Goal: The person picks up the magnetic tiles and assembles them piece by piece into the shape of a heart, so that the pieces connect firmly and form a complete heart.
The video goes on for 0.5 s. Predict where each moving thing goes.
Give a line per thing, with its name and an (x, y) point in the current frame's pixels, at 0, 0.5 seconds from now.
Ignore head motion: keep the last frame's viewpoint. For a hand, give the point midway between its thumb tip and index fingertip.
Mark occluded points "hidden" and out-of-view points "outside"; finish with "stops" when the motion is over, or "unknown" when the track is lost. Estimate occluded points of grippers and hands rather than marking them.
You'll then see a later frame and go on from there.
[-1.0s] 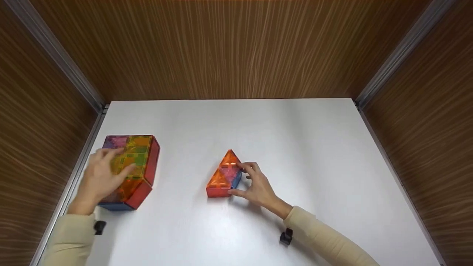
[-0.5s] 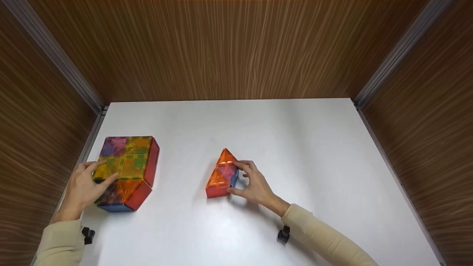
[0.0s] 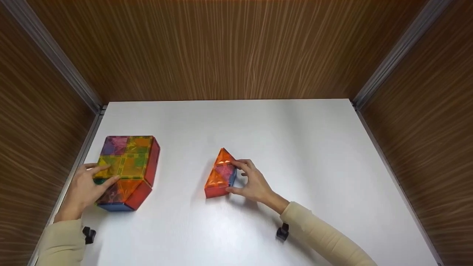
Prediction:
large multicolored magnetic tile block: (130, 168) (153, 164)
left hand: (119, 170) (145, 164)

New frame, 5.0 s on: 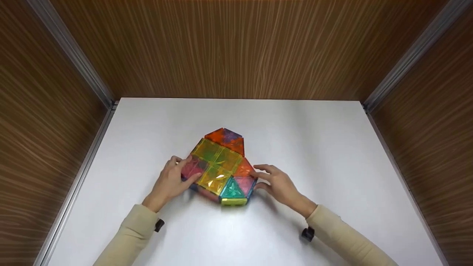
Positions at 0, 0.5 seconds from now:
right hand: (255, 180) (246, 193)

